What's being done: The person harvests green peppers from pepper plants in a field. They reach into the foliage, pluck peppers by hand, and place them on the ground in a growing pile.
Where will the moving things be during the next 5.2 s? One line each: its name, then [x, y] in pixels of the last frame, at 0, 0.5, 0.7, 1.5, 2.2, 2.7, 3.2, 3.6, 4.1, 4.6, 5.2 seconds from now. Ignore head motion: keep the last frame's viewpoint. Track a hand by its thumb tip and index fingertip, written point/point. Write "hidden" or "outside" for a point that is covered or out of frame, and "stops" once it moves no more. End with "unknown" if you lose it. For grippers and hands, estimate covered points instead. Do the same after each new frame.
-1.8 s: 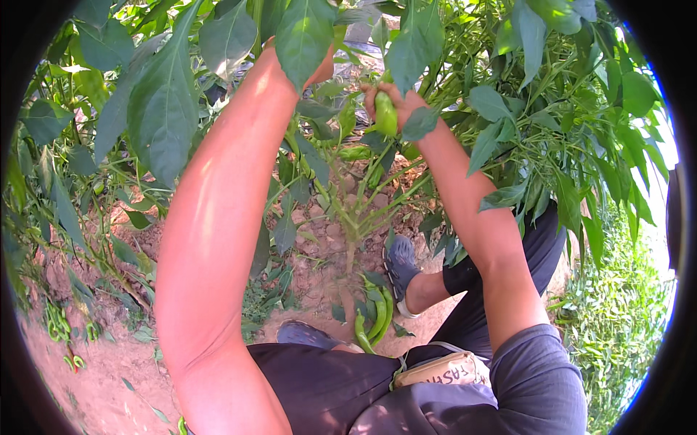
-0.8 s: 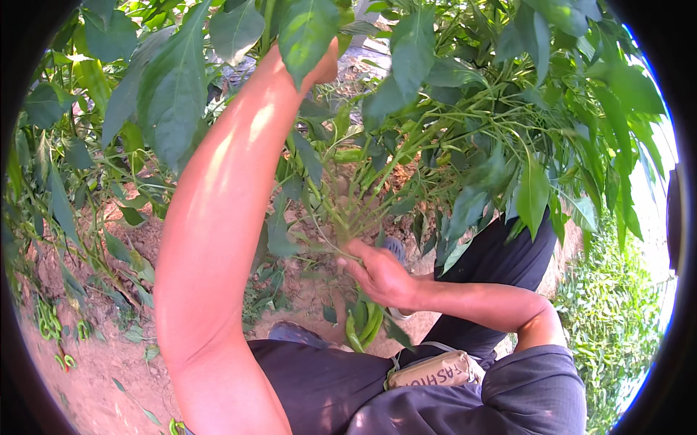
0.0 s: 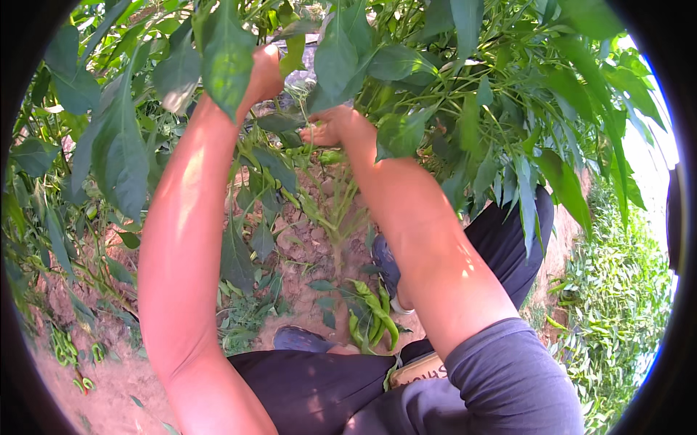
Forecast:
forked pepper branch: hidden hidden hidden hidden [328, 128] [330, 124] [552, 46] [421, 138] [291, 347] [311, 350] [259, 301]
small curled green pepper: hidden hidden hidden hidden hidden hidden [492, 172] [333, 387] [239, 427] [129, 410] hidden
left hand: [273, 79]/[270, 69] [271, 77]/[271, 69] [266, 76]/[265, 67] [287, 63]/[285, 60] [275, 62]/[274, 59] [303, 78]/[305, 61] [369, 91]/[324, 111] [186, 323]/[247, 263] [218, 403]/[199, 395] [120, 417]/[122, 414] [99, 348]/[84, 332]
right hand: [311, 114]/[304, 120] [324, 114]/[319, 114] [314, 124]/[310, 125] [333, 151]/[331, 152] [322, 148]/[326, 147] [348, 93]/[340, 104] [575, 66]/[586, 98] [560, 167]/[564, 216] [353, 303]/[378, 319] [378, 322]/[397, 328] [240, 276]/[246, 285]

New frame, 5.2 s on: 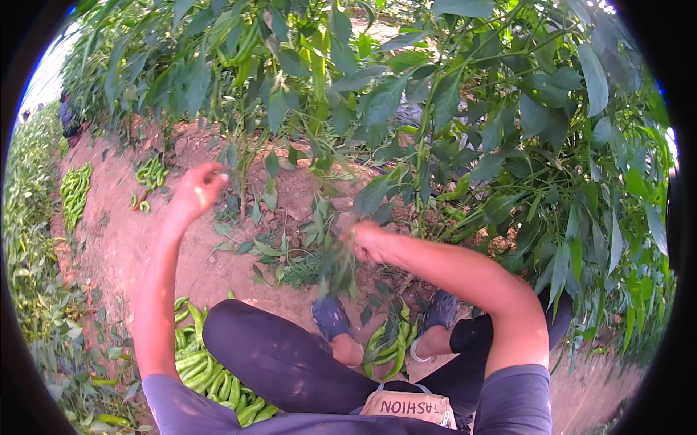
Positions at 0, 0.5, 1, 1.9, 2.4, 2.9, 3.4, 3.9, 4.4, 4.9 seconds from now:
left hand: [222, 179]/[217, 166] [334, 309]/[335, 303] [409, 260]/[423, 250] [457, 297]/[464, 271] [462, 273]/[480, 256] [508, 184]/[535, 177] [469, 143]/[501, 103] [451, 143]/[465, 103] [456, 144]/[473, 115] [456, 226]/[458, 225]
right hand: [342, 232]/[343, 239] [358, 184]/[356, 175] [417, 321]/[415, 316] [498, 245]/[497, 224] [507, 277]/[507, 253] [490, 259]/[483, 244] [503, 217]/[493, 200] [498, 183]/[503, 165] [474, 221]/[471, 209] [473, 194]/[473, 183]

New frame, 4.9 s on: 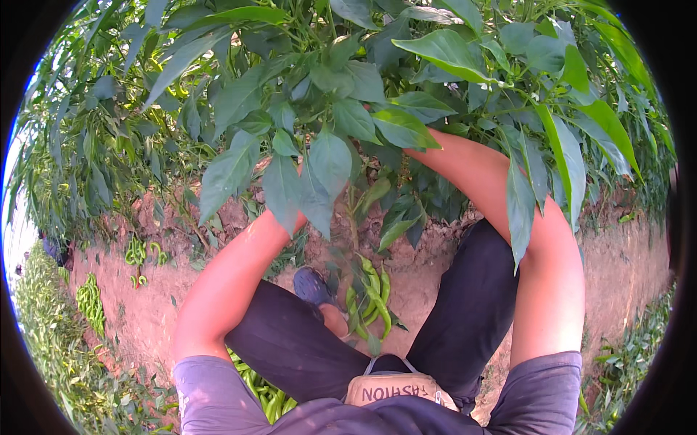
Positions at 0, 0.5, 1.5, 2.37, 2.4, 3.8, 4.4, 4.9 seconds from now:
large leafy pepper branch: hidden hidden hidden hidden hidden hidden [286, 67] [336, 82]
left hand: [343, 164]/[347, 163] [306, 134]/[308, 119] [278, 118]/[286, 95] [292, 106]/[287, 99] [295, 105]/[286, 99] [277, 121]/[270, 119] [285, 111]/[284, 88] [288, 114]/[284, 104]
right hand: [343, 126]/[342, 116] [345, 125]/[342, 120] [321, 151]/[312, 110] [369, 70]/[368, 62] [359, 77]/[359, 68] [383, 25]/[372, 16] [336, 94]/[313, 71] [352, 116]/[349, 120]

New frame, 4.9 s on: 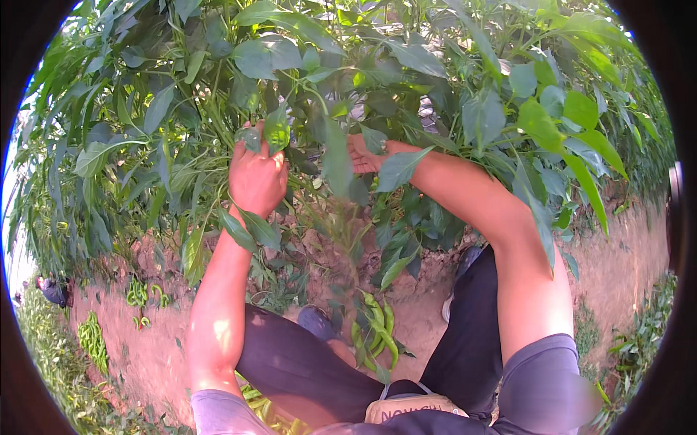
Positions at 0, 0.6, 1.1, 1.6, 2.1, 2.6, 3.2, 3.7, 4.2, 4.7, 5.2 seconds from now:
large leafy pepper branch: [325, 125] [355, 157] [412, 254] [479, 351] [347, 327] [347, 327] [347, 327] [367, 332] [461, 339] [411, 311] [411, 311]
left hand: [281, 161]/[277, 151] [276, 168]/[280, 155] [278, 168]/[274, 165] [286, 167]/[281, 162] [276, 171]/[273, 168] [278, 171]/[275, 166] [277, 170]/[275, 160] [285, 171]/[279, 167] [283, 171]/[281, 158] [284, 166]/[282, 156] [280, 156]/[279, 150]
right hand: [342, 157]/[340, 161] [327, 171]/[324, 173] [354, 229]/[351, 220] [431, 307]/[433, 305] [315, 70]/[310, 61] [331, 125]/[311, 150] [320, 139]/[321, 145] [408, 336]/[405, 322] [485, 338]/[481, 339] [343, 212]/[331, 203] [394, 86]/[392, 76]

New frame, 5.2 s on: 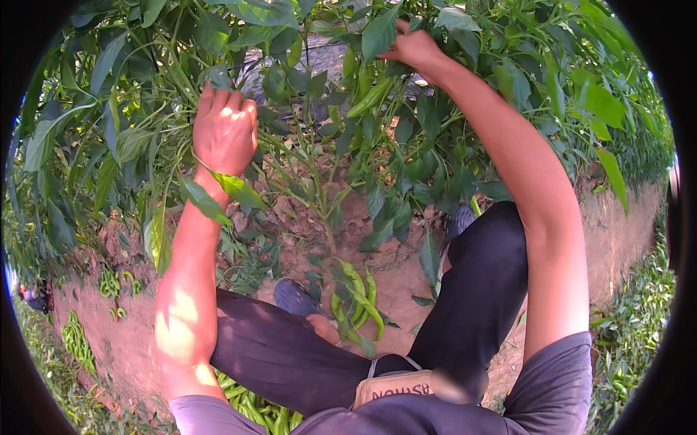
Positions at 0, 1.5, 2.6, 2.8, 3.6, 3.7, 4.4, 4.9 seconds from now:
hooked green pepper: hidden hidden hidden [318, 60] [351, 34] [359, 26] [388, 197] [336, 312]
left hand: [248, 115]/[247, 107] [247, 119]/[250, 111] [240, 126]/[237, 123] [232, 136]/[233, 125] [240, 133]/[240, 124] [243, 132]/[241, 125] [244, 127]/[248, 121] [248, 130]/[252, 119]
right hand: [380, 41]/[377, 31] [346, 200]/[346, 191] [302, 50]/[307, 49] [287, 23]/[295, 18] outside/[340, 0] outside [321, 125]/[319, 123] [381, 227]/[371, 207]

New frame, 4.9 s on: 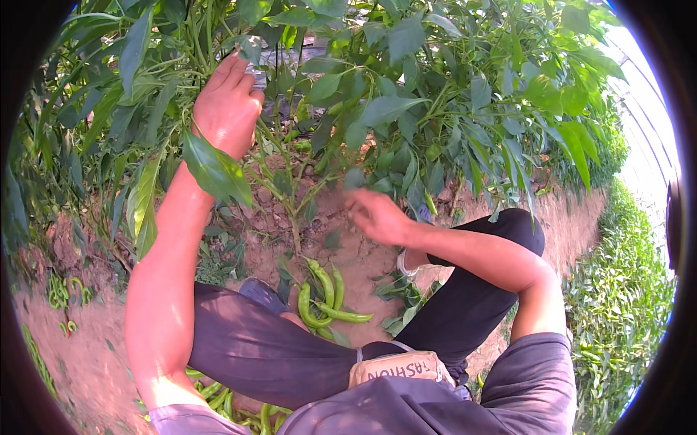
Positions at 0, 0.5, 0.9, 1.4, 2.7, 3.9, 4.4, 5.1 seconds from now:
left hand: [246, 109]/[250, 98] [251, 107]/[254, 97] [255, 106]/[258, 95] [253, 107]/[256, 97] [258, 105]/[266, 88] [269, 142]/[281, 116] [281, 136]/[301, 115] [282, 136]/[303, 115]
right hand: [358, 217]/[346, 199] [344, 223]/[339, 197] [326, 181]/[325, 182] [334, 251]/[330, 243] [370, 165]/[369, 161] [340, 176]/[334, 169] [408, 152]/[404, 147] [329, 169]/[326, 169]

